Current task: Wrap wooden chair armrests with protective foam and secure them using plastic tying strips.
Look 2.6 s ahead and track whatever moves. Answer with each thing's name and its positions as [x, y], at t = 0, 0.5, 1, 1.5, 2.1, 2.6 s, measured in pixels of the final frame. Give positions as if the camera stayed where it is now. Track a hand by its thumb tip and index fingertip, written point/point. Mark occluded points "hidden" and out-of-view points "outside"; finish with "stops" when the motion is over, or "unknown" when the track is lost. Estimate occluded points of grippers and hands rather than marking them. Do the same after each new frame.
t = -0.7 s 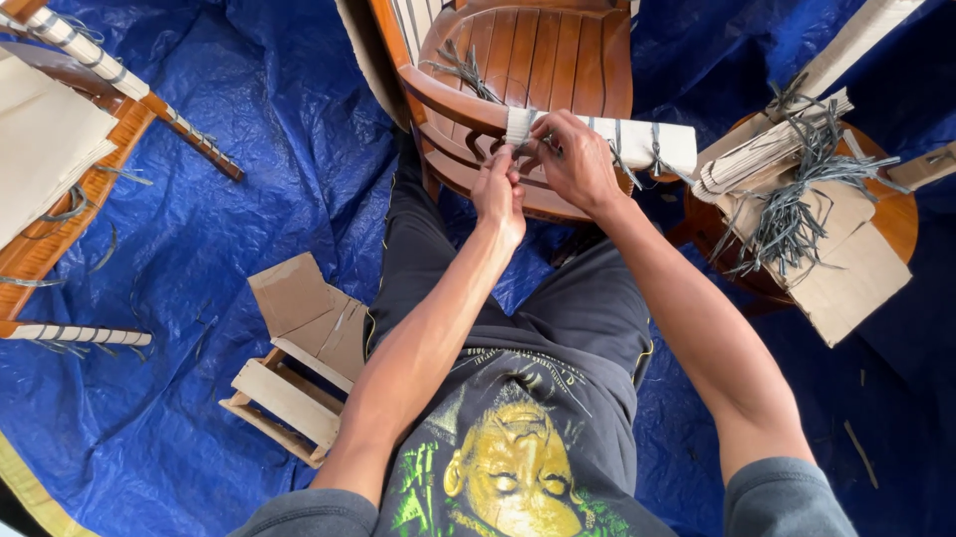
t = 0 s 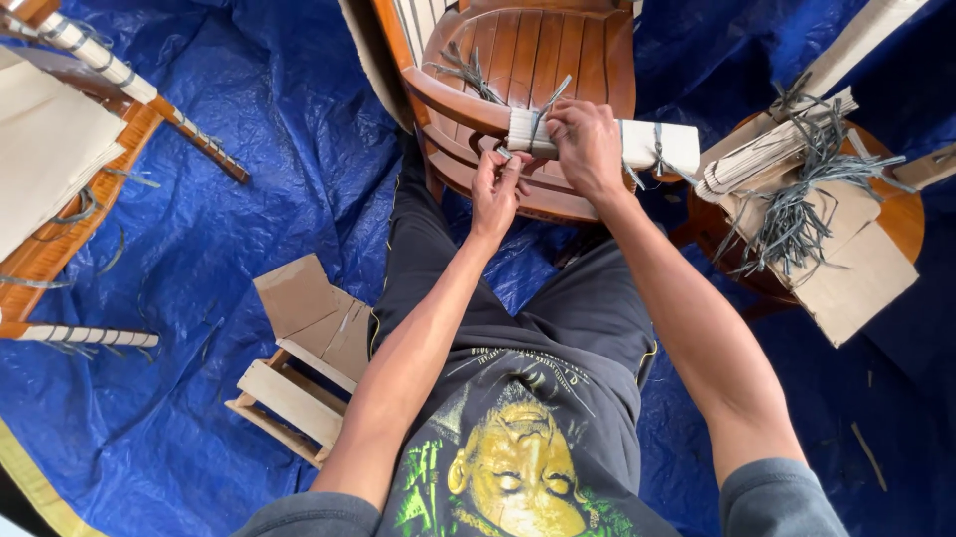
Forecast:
left hand: [517, 158]/[515, 165] [518, 160]/[516, 168] [519, 130]/[513, 130] [525, 134]/[519, 127] [513, 123]/[519, 104] [526, 142]/[523, 110]
right hand: [547, 123]/[551, 118] [538, 122]/[546, 122] [536, 126]/[532, 129] [531, 123]/[529, 134] [533, 131]/[533, 139] [533, 142]/[537, 142]

